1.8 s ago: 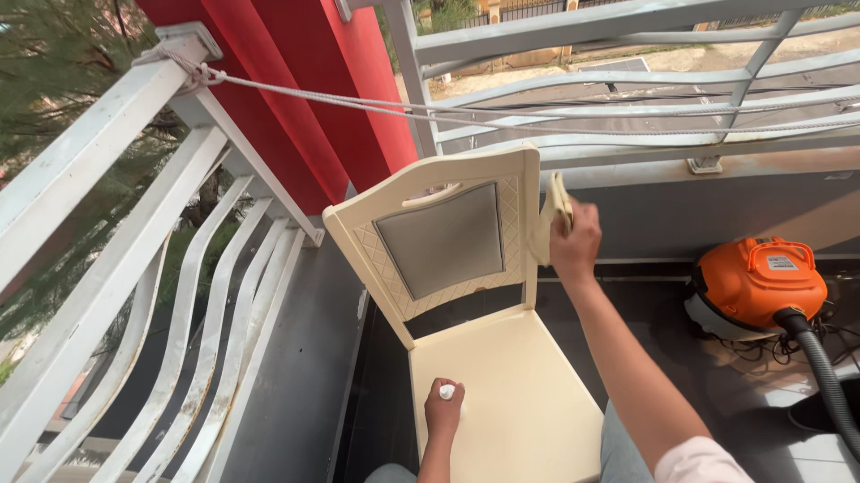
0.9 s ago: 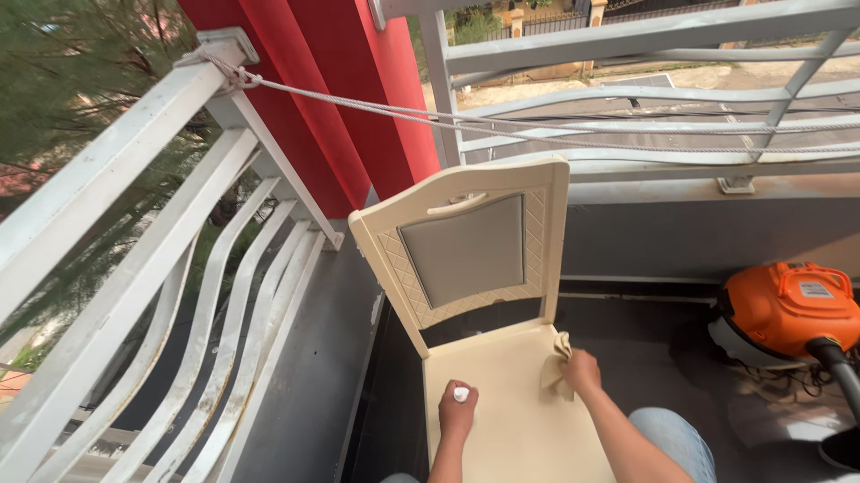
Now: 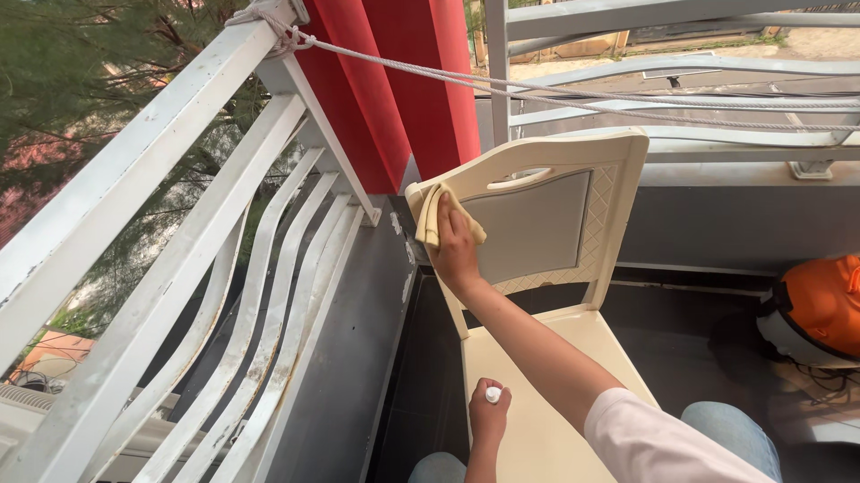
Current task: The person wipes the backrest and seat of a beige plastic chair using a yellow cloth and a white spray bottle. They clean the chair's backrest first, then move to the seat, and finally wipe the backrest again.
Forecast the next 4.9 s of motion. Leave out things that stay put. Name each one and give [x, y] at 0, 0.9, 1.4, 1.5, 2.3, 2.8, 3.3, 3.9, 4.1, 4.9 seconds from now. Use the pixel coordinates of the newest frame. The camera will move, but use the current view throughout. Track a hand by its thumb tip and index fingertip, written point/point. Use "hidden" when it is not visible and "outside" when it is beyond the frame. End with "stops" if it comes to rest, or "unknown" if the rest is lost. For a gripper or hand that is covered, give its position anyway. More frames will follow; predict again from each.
yellow cloth: [441, 216] [632, 195] [608, 223] [605, 262] [630, 154] [603, 280] [605, 328] [599, 217] [584, 313] [597, 207]
right hand: [434, 232]/[447, 194] [640, 204]/[642, 170] [581, 237]/[583, 200] [585, 277]/[581, 240] [630, 173]/[641, 133] [587, 288]/[581, 256] [614, 313]/[605, 292] [583, 236]/[606, 200] [585, 315]/[587, 303] [580, 217]/[610, 182]

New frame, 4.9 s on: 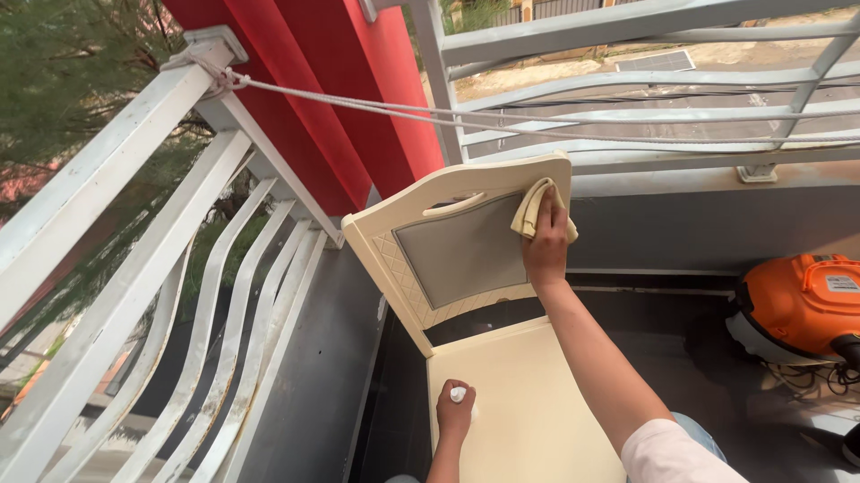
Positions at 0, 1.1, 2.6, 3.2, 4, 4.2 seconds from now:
yellow cloth: [542, 211] [545, 185] [545, 181] [549, 351] [536, 213] [544, 239]
white spray bottle: [458, 396] [463, 399] [465, 398] [467, 414] [466, 388] [466, 389]
left hand: [473, 385]/[467, 388] [479, 390]/[473, 392] [482, 391]/[476, 393] [485, 405]/[477, 407] [481, 383]/[476, 385] [483, 385]/[477, 386]
right hand: [527, 221]/[551, 186] [536, 198]/[557, 155] [539, 194]/[563, 159] [545, 348]/[550, 334] [533, 223]/[552, 188] [538, 255]/[552, 220]

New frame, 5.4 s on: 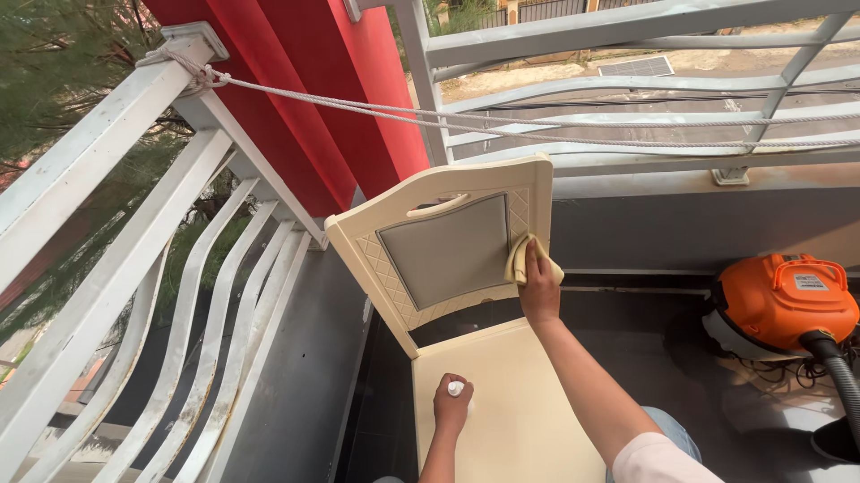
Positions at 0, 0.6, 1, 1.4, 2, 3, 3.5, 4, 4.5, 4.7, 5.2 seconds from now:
yellow cloth: [529, 260] [538, 248] [530, 189] [530, 293] [551, 209] [531, 321] [516, 179] [375, 228] [453, 348] [471, 345] [372, 235]
white spray bottle: [456, 390] [456, 398] [448, 389] [447, 380] [450, 391] [452, 399] [456, 403] [454, 400] [452, 412] [447, 409] [445, 408]
left hand: [471, 384]/[465, 385] [473, 391]/[466, 393] [463, 383]/[457, 385] [463, 376]/[457, 377] [465, 383]/[459, 386] [469, 390]/[463, 392] [471, 396]/[464, 398] [471, 392]/[464, 396] [469, 402]/[462, 405] [462, 402]/[456, 405] [459, 400]/[452, 403]
right hand: [525, 276]/[533, 239] [536, 256]/[548, 222] [519, 199]/[539, 163] [531, 312]/[534, 273] [549, 224]/[546, 186] [546, 328]/[536, 305] [506, 193]/[526, 151] [356, 242]/[337, 207] [456, 355]/[439, 334] [485, 344]/[460, 334] [360, 253]/[330, 221]

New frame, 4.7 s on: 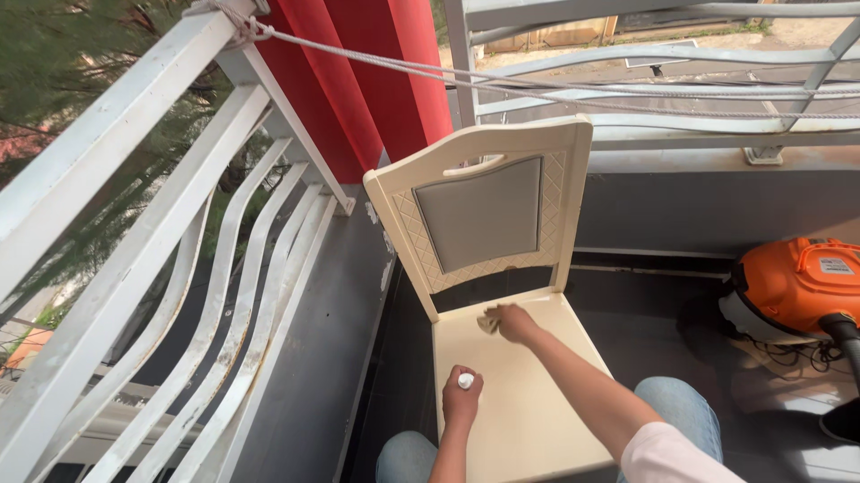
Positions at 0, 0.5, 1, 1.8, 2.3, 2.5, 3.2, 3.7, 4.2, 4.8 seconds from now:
yellow cloth: [490, 322] [406, 204] [490, 348] [446, 275] [414, 243] [396, 200] [574, 109] [570, 229] [590, 239] [551, 221]
right hand: [504, 322]/[480, 311] [392, 222]/[367, 187] [490, 350]/[465, 340] [443, 287]/[418, 263] [434, 250]/[411, 232] [387, 227]/[360, 218] [584, 127]/[571, 96] [555, 244]/[543, 212] [600, 241]/[596, 218] [537, 240]/[556, 202]

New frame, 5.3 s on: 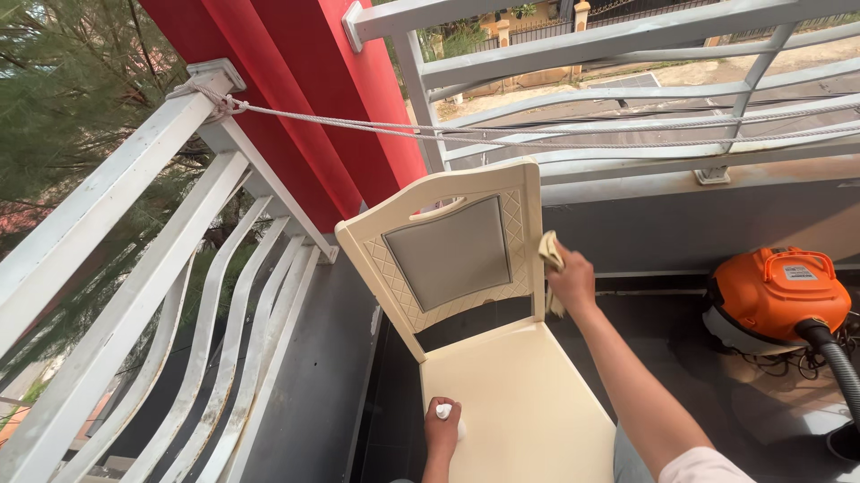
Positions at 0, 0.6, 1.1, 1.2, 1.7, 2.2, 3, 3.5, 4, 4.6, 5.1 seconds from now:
yellow cloth: [552, 262] [531, 222] [539, 307] [538, 253] [521, 207] [528, 349] [516, 246] [521, 308] [513, 210] [536, 358] [514, 188]
white spray bottle: [443, 412] [441, 410] [439, 405] [437, 402] [440, 393] [446, 394] [456, 395] stops
left hand: [458, 399]/[453, 403] [456, 399]/[451, 402] [454, 394]/[449, 397] [453, 391]/[448, 395] [455, 381]/[449, 384] [460, 383]/[454, 386] [470, 387]/[464, 390] [474, 393]/[468, 396] [475, 390]/[468, 393] stops
right hand: [551, 264]/[554, 237] [516, 234]/[536, 201] [545, 303]/[543, 301] [545, 260]/[538, 241] [503, 219]/[492, 186] [545, 349]/[521, 331] [505, 262]/[487, 232] [539, 314]/[520, 294] [498, 225]/[484, 192] [541, 355]/[527, 340] [498, 202]/[486, 170]

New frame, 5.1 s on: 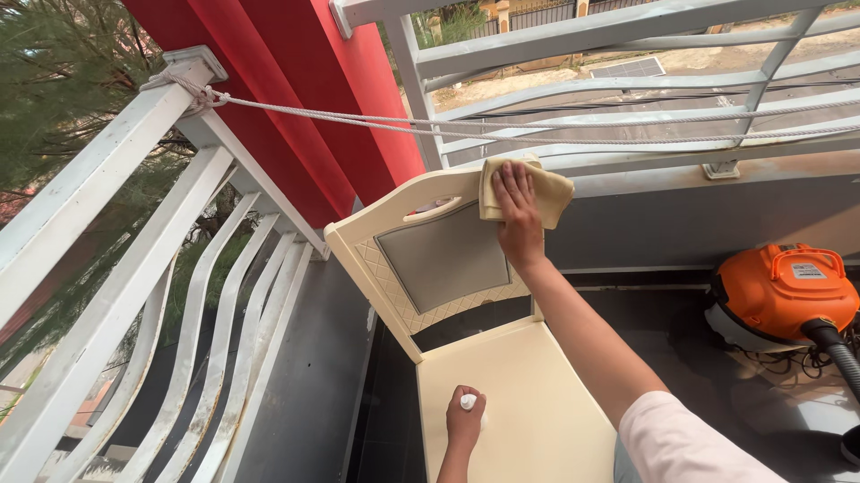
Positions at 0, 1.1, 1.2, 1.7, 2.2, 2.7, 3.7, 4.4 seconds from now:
yellow cloth: [527, 190] [528, 194] [532, 213] [547, 362] [524, 188] [540, 290] [537, 260] [520, 184]
right hand: [509, 206]/[496, 172] [514, 206]/[503, 172] [514, 229]/[501, 193] [548, 346]/[535, 328] [523, 206]/[512, 170] [534, 305]/[514, 277] [527, 277]/[511, 244] [525, 204]/[512, 168]

